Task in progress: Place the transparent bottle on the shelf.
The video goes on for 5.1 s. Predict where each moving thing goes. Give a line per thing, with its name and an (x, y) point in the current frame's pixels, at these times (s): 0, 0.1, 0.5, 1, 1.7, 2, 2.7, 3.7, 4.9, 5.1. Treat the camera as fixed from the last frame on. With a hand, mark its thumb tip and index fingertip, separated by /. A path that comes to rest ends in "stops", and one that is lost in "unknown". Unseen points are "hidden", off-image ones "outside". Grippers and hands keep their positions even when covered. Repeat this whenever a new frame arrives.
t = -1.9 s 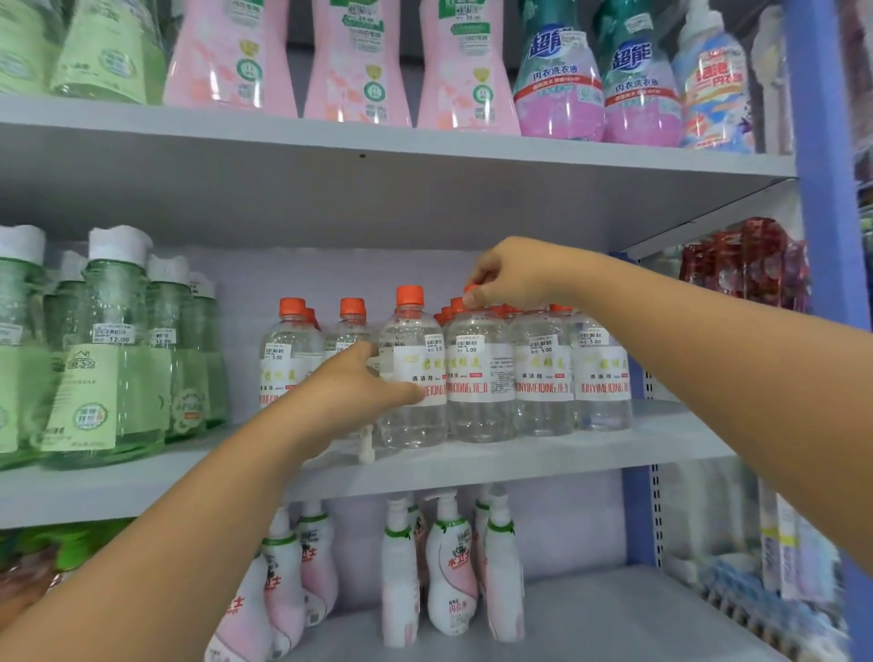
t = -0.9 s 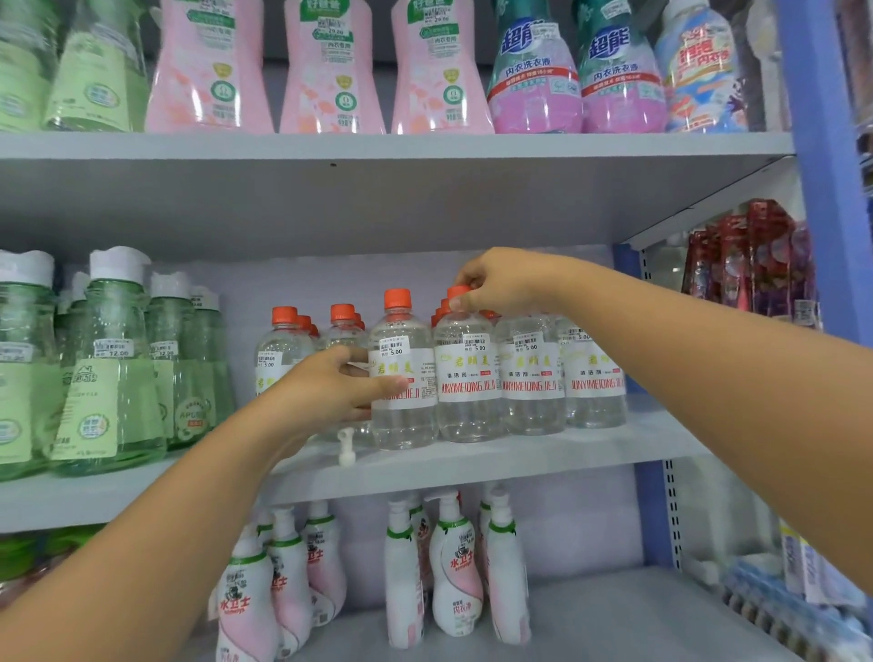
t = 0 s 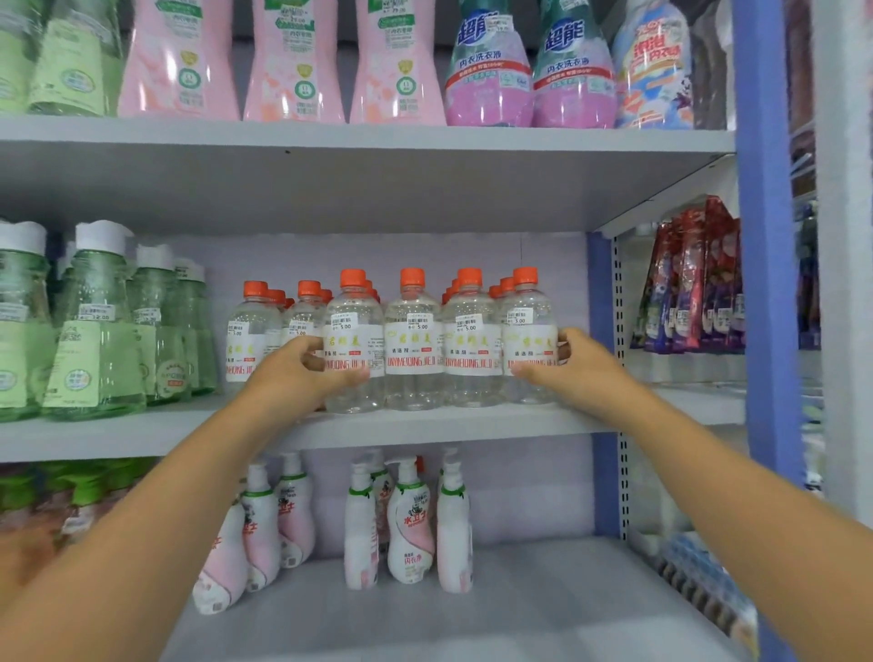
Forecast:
transparent bottle with orange cap: hidden hidden (198, 498) (198, 498) (198, 498) hidden hidden (206, 513) (78, 404) (164, 306)
transparent bottle with orange cap: hidden hidden hidden hidden hidden hidden (417, 507) (314, 564) (172, 413) (192, 295)
white pump bottle: (360, 530) (360, 530) (360, 530) (360, 524) (332, 502) (324, 508) stops
white pump bottle: (454, 532) (454, 532) (454, 532) (454, 524) (521, 504) stops
white pump bottle: (424, 489) (424, 489) (424, 489) (424, 489) (424, 489) (446, 499) (472, 503) stops
left hand: (372, 363)/(336, 338) (373, 364)/(329, 337) (354, 403)/(317, 364) (380, 534)/(349, 507) (345, 493)/(325, 492) (419, 522)/(404, 497) (245, 493)/(222, 491) (225, 522)/(191, 495) outside/(22, 371) (134, 296)/(128, 280)
right hand: (511, 366)/(537, 342) (512, 366)/(540, 342) (549, 368)/(572, 338) (436, 541)/(459, 513) (508, 495)/(535, 477) (432, 510)/(453, 495) (404, 490)/(422, 466) (282, 572)/(311, 519) (126, 374)/(183, 343) (151, 245)/(198, 230)

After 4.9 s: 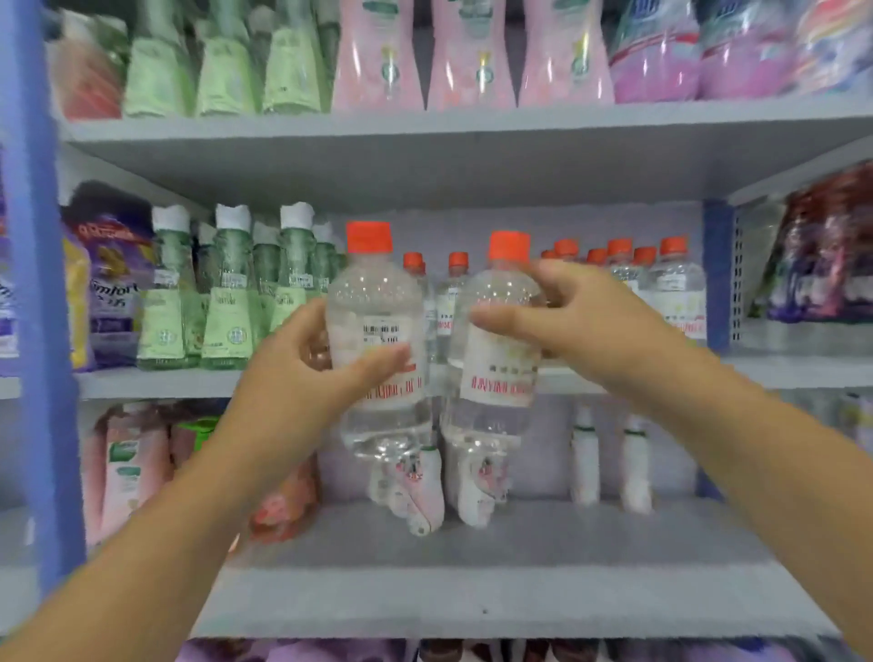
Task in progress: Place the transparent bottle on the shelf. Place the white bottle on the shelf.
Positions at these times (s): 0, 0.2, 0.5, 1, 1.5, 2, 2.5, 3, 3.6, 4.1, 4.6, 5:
transparent bottle with orange cap: (378, 344) (382, 271) (391, 307) (413, 311) (415, 313) (412, 312) (407, 310) (402, 299) stops
transparent bottle with orange cap: (496, 347) (457, 260) (448, 278) (457, 306) stops
white pump bottle: (636, 464) (636, 464) (636, 464) (636, 464) (636, 464) (636, 464) (636, 464) (636, 464) (636, 464) (651, 475) (761, 493) (766, 490)
white pump bottle: (421, 491) (421, 491) (421, 491) (421, 491) (421, 491) (421, 491) (421, 491) (421, 491) (420, 477) (520, 494) (664, 474) (712, 473)
left hand: (405, 360)/(386, 315) (404, 262)/(383, 249) (407, 300)/(389, 291) (421, 303)/(398, 292) (417, 324)/(405, 304) (420, 330)/(402, 309) (424, 325)/(400, 300) (423, 357)/(388, 323) (436, 502)/(406, 479) (542, 532)/(516, 496) (686, 498)/(656, 482) (701, 502)/(702, 480)
right hand: (474, 316)/(477, 297) (428, 220)/(442, 207) (412, 259)/(435, 235) (429, 285)/(451, 241) (446, 255)/(463, 256) (451, 254)/(455, 251) (525, 275)/(546, 247) (614, 378)/(609, 350) (628, 485)/(657, 468) (635, 500)/(646, 481) (754, 511)/(762, 479) (749, 511)/(769, 484)

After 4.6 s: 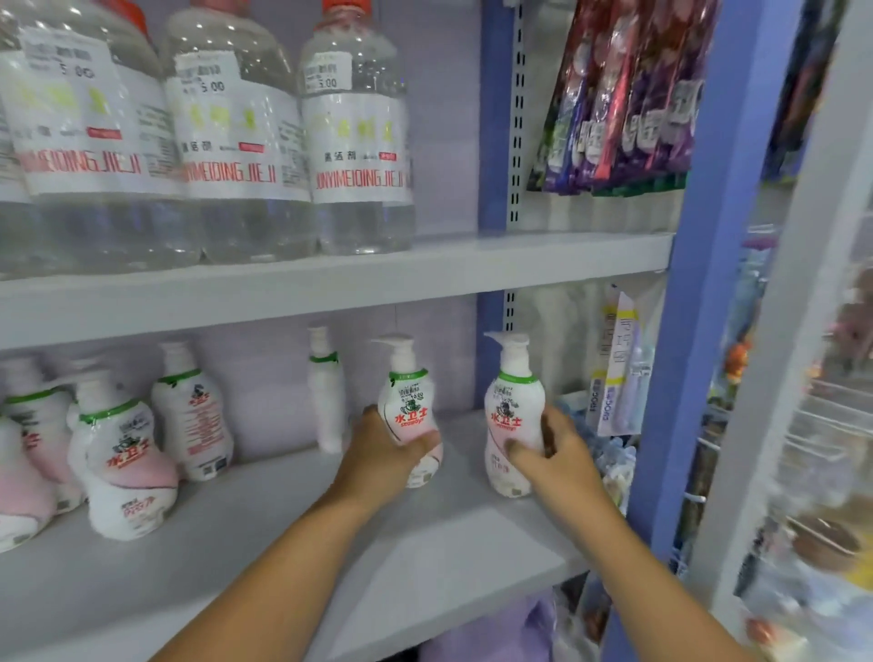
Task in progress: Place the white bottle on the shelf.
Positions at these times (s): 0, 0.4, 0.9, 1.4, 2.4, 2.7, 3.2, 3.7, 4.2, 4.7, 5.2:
white pump bottle: (120, 460) (120, 460) (120, 460) (120, 460) (123, 445) (171, 445) (376, 419) (406, 412) (415, 410) (418, 401) (421, 387)
white pump bottle: (326, 393) (326, 393) (326, 393) (326, 393) (333, 386) (347, 423) (433, 444) (445, 433) (457, 430) (455, 434) (449, 431)
white pump bottle: (408, 414) (465, 402) (479, 391) (483, 390) (480, 368) stops
left hand: (436, 437)/(409, 419) (458, 434)/(462, 406) (480, 416)/(483, 396) (487, 415)/(493, 393) (146, 447)/(108, 431) (191, 468)/(162, 442) (387, 449)/(372, 414) (408, 438)/(409, 413) (414, 442)/(417, 416) (418, 422)/(414, 415) (453, 460)/(433, 429)
right hand: (504, 443)/(517, 401) (500, 443)/(524, 407) (495, 445)/(521, 406) (497, 449)/(521, 408) (314, 418)/(333, 404) (335, 454)/(342, 422) (439, 471)/(452, 419) (417, 463)/(468, 407) (432, 461)/(475, 416) (520, 421)/(552, 399) (492, 448)/(512, 419)

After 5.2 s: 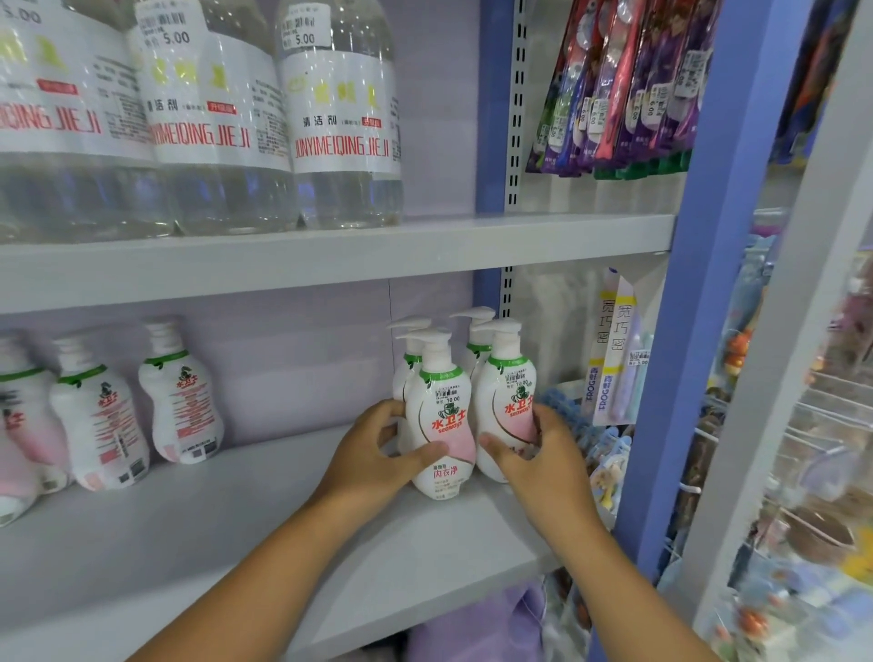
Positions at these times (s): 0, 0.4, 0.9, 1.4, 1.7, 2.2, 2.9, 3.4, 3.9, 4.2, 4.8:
white pump bottle: (100, 419) (100, 419) (100, 419) (96, 410) (117, 423) (249, 441) (335, 423) (344, 401) (344, 399) (342, 398) (341, 389)
white pump bottle: (180, 397) (180, 397) (180, 397) (175, 398) (193, 413) (314, 463) (377, 444) (369, 435) stops
left hand: (442, 448)/(423, 416) (443, 448)/(397, 397) (285, 436)/(247, 417) (122, 437)/(93, 415) (148, 455)/(124, 422) (248, 483)/(248, 444) (334, 446)/(332, 427) (347, 434)/(351, 416) (352, 437)/(353, 417) (349, 441)/(348, 418) outside
right hand: (483, 436)/(504, 407) (482, 437)/(505, 405) (358, 459)/(378, 419) (141, 416)/(190, 402) (171, 441)/(201, 414) (301, 472)/(316, 410) (346, 501)/(407, 433) (343, 486)/(399, 442) (346, 483)/(397, 442) (357, 479)/(404, 443) (7, 471)/(49, 448)

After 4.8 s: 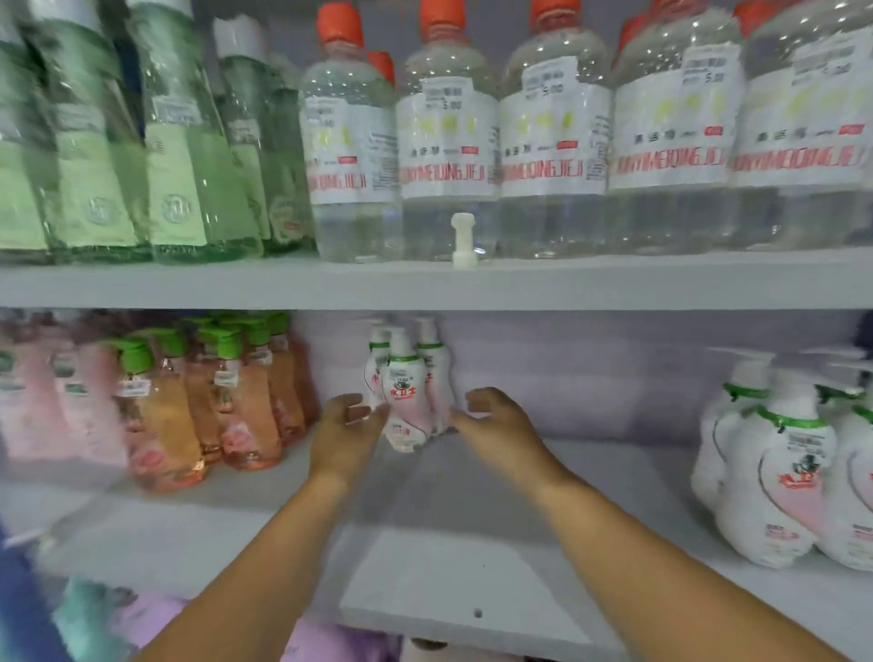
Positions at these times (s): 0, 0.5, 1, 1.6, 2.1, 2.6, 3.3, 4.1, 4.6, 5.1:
white pump bottle: (854, 480) (854, 480) (854, 480) (854, 480) (854, 480) (854, 480) outside outside stops
white pump bottle: (405, 393) (432, 399) (605, 462) (681, 472) (695, 471) (682, 464) (685, 461) (703, 469) (674, 453) (671, 456)
white pump bottle: (435, 375) (435, 375) (446, 372) (538, 393) (647, 413) (644, 413) (649, 392) stops
white pump bottle: (377, 369) (377, 369) (377, 369) (377, 369) (377, 369) (377, 369) (377, 369) (377, 369) (378, 377) (560, 443)
left hand: (387, 404)/(366, 399) (390, 396)/(401, 382) (457, 394)/(427, 377) (546, 418)/(527, 396) (659, 459)/(651, 428) (655, 461)/(651, 427) (701, 502)/(650, 455) (483, 444)/(456, 431) (390, 398)/(370, 389) (573, 483)/(558, 445)
right hand: (445, 413)/(458, 403) (405, 416)/(432, 406) (569, 481)/(611, 445) (639, 492)/(700, 462) (648, 507)/(728, 476) (647, 501)/(711, 472) outside (813, 528)/(869, 475) (632, 495)/(700, 463) (650, 495)/(707, 466)

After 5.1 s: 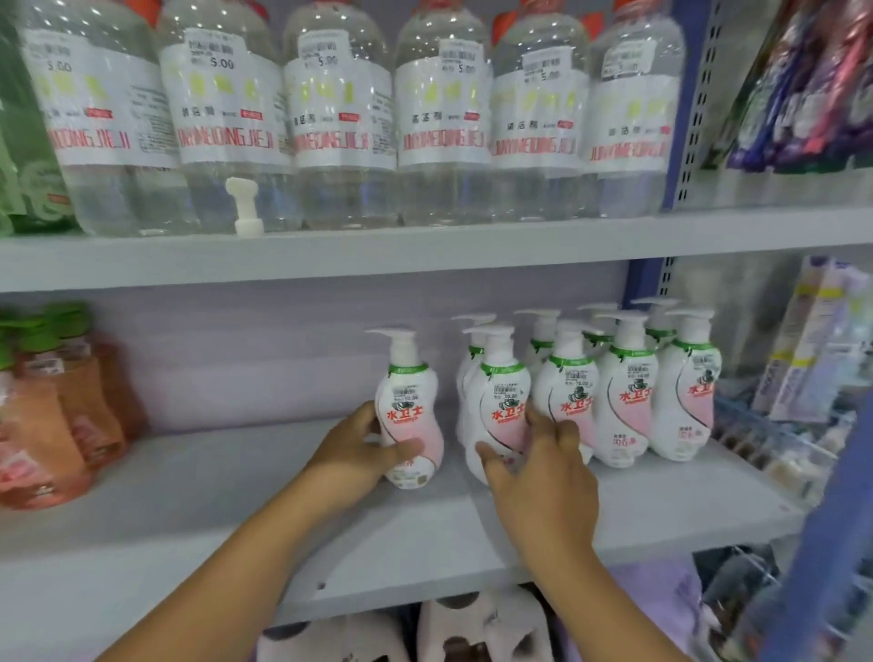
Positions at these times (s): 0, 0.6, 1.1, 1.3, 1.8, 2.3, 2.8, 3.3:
white pump bottle: (408, 412) (432, 421) stops
left hand: (421, 446)/(409, 415) (438, 454)/(433, 429) (436, 454)/(433, 427) (438, 456)/(435, 427) (450, 457)/(432, 427) (440, 454)/(427, 426) (436, 455)/(429, 428) (439, 455)/(419, 426)
right hand: (483, 443)/(525, 411) (663, 401)/(722, 373) (658, 414)/(684, 390) (664, 415)/(683, 394) (651, 281)/(655, 292) (662, 289)/(665, 302) (646, 310)/(650, 315) (662, 424)/(689, 393)

